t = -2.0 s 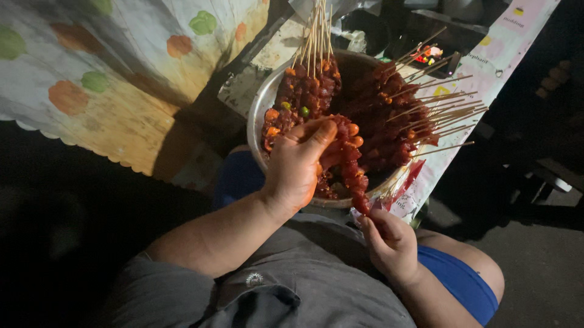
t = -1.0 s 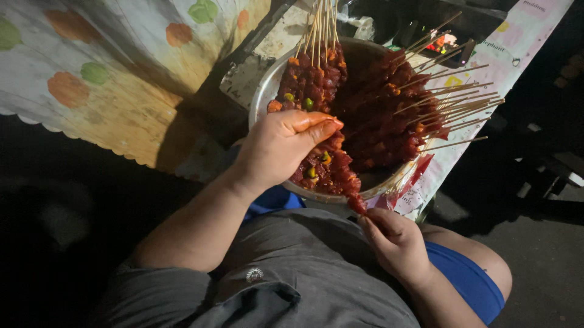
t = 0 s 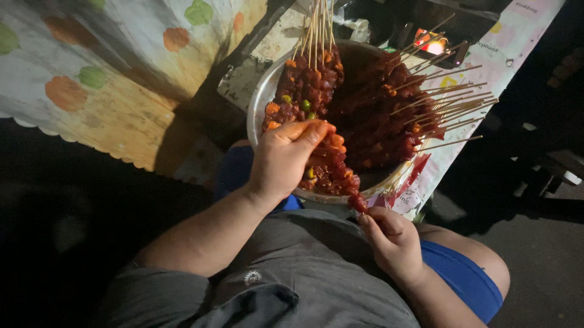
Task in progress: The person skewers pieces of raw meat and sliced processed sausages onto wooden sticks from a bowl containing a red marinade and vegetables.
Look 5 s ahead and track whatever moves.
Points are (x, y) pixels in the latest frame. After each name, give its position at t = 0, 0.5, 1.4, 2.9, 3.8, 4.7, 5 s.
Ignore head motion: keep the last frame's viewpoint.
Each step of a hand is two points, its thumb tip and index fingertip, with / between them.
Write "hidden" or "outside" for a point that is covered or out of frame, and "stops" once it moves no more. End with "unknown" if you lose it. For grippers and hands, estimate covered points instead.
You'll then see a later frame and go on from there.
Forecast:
wooden skewer of red marinated meat: (343, 171) (346, 169) (398, 131) hidden hidden hidden hidden
meat skewer with an orange sausage slice: hidden hidden hidden hidden (301, 69) (307, 72) (342, 145)
left hand: (321, 127)/(334, 130) (329, 137)/(340, 126) (340, 153)/(334, 117) (366, 121)/(365, 112) (305, 69)/(291, 53) (308, 80)/(311, 75) (331, 148)/(346, 148)
right hand: (364, 221)/(362, 221) (368, 220)/(365, 220) (412, 193)/(408, 191) (489, 219)/(498, 210) (476, 215)/(483, 207) (473, 219)/(492, 213) (415, 218)/(429, 195)

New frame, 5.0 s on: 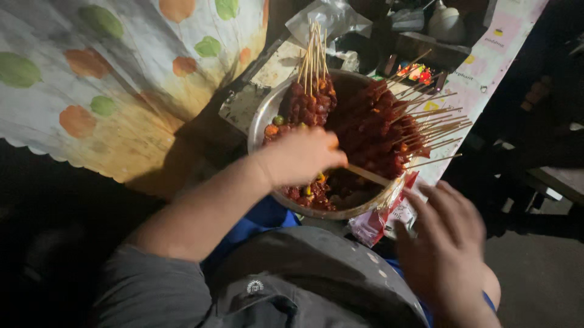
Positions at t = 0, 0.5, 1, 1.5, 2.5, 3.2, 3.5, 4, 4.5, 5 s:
meat skewer with an orange sausage slice: (334, 159) (349, 162) (338, 165) (341, 167) (338, 175) (331, 176) (334, 181) (341, 176) (352, 173) (346, 175)
piece of marinated raw meat: hidden hidden hidden hidden hidden hidden hidden hidden (273, 156) (288, 146)
left hand: (324, 163)/(338, 163) (339, 160)/(342, 137) (343, 156)/(351, 155) (346, 158)/(355, 159) (333, 146)/(348, 160) (317, 128)/(334, 131) (327, 139)/(340, 147) (298, 125)/(300, 118) (274, 166)/(274, 165) (291, 141)/(297, 145)
right hand: (403, 224)/(413, 202) (373, 206)/(367, 201) (350, 215)/(342, 217) (349, 216)/(344, 214) (344, 220)/(340, 220) (344, 226)/(340, 227) (344, 228)/(341, 225) (355, 223)/(351, 225) (361, 221)/(355, 222) (360, 223)/(353, 226)

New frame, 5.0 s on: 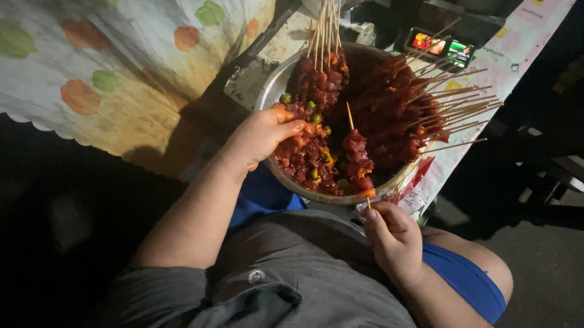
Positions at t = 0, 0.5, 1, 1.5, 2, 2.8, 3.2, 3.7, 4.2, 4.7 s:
meat skewer with an orange sausage slice: (359, 161) (356, 163) (336, 171) (336, 173) (338, 176) (343, 174) (344, 177) stops
piece of marinated raw meat: (297, 128) (296, 129) (305, 117) (315, 123) (325, 139) (320, 127) (325, 133) (319, 137) (329, 151) (327, 152)
left hand: (301, 124)/(307, 128) (299, 126)/(304, 124) (301, 105)/(309, 109) (308, 114)/(318, 116) (326, 141)/(329, 138) (314, 108)/(328, 105) (323, 127)/(335, 125) (319, 118)/(335, 118) (325, 136)/(338, 136) (329, 141)/(341, 141)
right hand: (371, 212)/(364, 214) (372, 213)/(364, 213) (357, 221)/(355, 221) (357, 223)/(355, 224) (359, 226)/(357, 227) (364, 225)/(362, 219) (362, 225)/(361, 223) (366, 226)/(361, 228) stops

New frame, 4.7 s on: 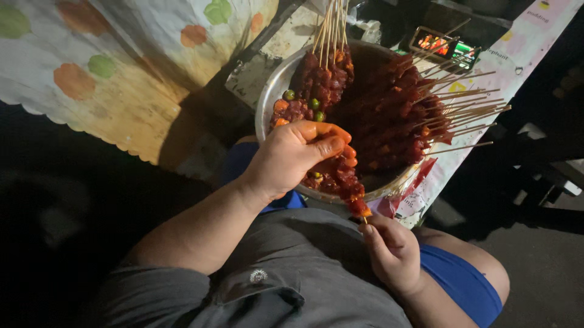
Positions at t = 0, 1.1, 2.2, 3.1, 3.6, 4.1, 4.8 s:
meat skewer with an orange sausage slice: (348, 179) (357, 165) (397, 118) stops
wooden skewer of red marinated meat: hidden hidden hidden (316, 68) (353, 147) (370, 131) (360, 142)
piece of marinated raw meat: (335, 151) (343, 127) hidden hidden hidden hidden hidden
left hand: (337, 140)/(349, 141) (354, 179)/(360, 145) (329, 154)/(325, 137) (317, 74)/(308, 72) (342, 149)/(353, 148) (351, 120)/(349, 102) (365, 142)/(377, 156)
right hand: (368, 230)/(365, 228) (374, 222)/(369, 221) (454, 128)/(457, 111) (458, 229)/(463, 222) (414, 206)/(419, 177) (387, 188)/(378, 185) (361, 198)/(357, 197)

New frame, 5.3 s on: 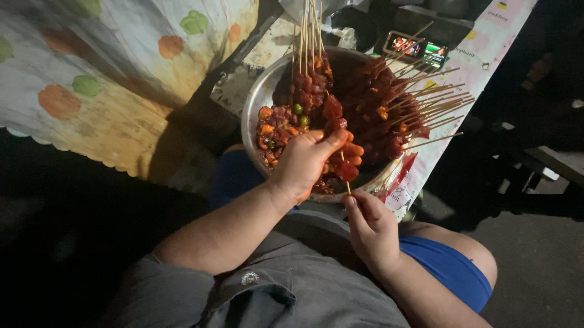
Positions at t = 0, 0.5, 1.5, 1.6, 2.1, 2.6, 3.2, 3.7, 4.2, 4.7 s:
wooden skewer of red marinated meat: (340, 148) (335, 150) (341, 154) (344, 153) (339, 156) (344, 153) (324, 162) stops
piece of marinated raw meat: hidden hidden hidden hidden (276, 140) (282, 134) (288, 112) (287, 119) (298, 122) (299, 127)
left hand: (337, 128)/(351, 139) (323, 114)/(339, 121) (310, 115)/(315, 105) (297, 119)/(293, 108) (281, 158)/(284, 156) (287, 142)/(293, 133) (282, 107)/(291, 105) (284, 107)/(288, 100) (295, 115)/(303, 109) (291, 111)/(299, 109)
right hand: (349, 201)/(346, 198) (348, 206)/(344, 204) (355, 208)/(349, 206) (357, 206)/(352, 205) (355, 209)/(349, 207) (359, 206)/(353, 207) (347, 215)/(343, 211) stops

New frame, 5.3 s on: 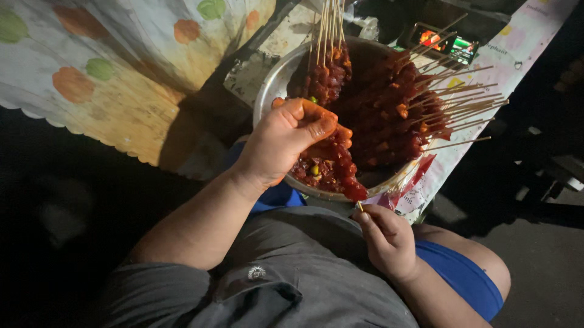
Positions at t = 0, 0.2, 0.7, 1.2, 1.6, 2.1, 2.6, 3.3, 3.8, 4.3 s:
wooden skewer of red marinated meat: (342, 164) (342, 164) (346, 155) (347, 147) (378, 123) (390, 89) hidden hidden hidden hidden
wooden skewer of red marinated meat: hidden hidden hidden hidden hidden hidden hidden (310, 77) (309, 71) (347, 116)
piece of marinated raw meat: (330, 132) (331, 133) (332, 121) (335, 115) (341, 98) hidden hidden hidden hidden hidden
left hand: (331, 124)/(339, 130) (329, 126)/(334, 123) (347, 148)/(353, 135) (359, 171)/(364, 147) (326, 131)/(316, 88) (311, 131)/(309, 104) (310, 102)/(305, 81) (310, 85)/(300, 88) (310, 79)/(311, 82) (341, 124)/(352, 118)
right hand: (363, 217)/(356, 215) (363, 217)/(358, 217) (368, 214)/(361, 214) (368, 211)/(360, 212) (432, 163)/(429, 154) (423, 85)/(423, 91) (451, 171)/(454, 161) (460, 234)/(477, 229) (431, 237)/(443, 227) (434, 222)/(441, 210)

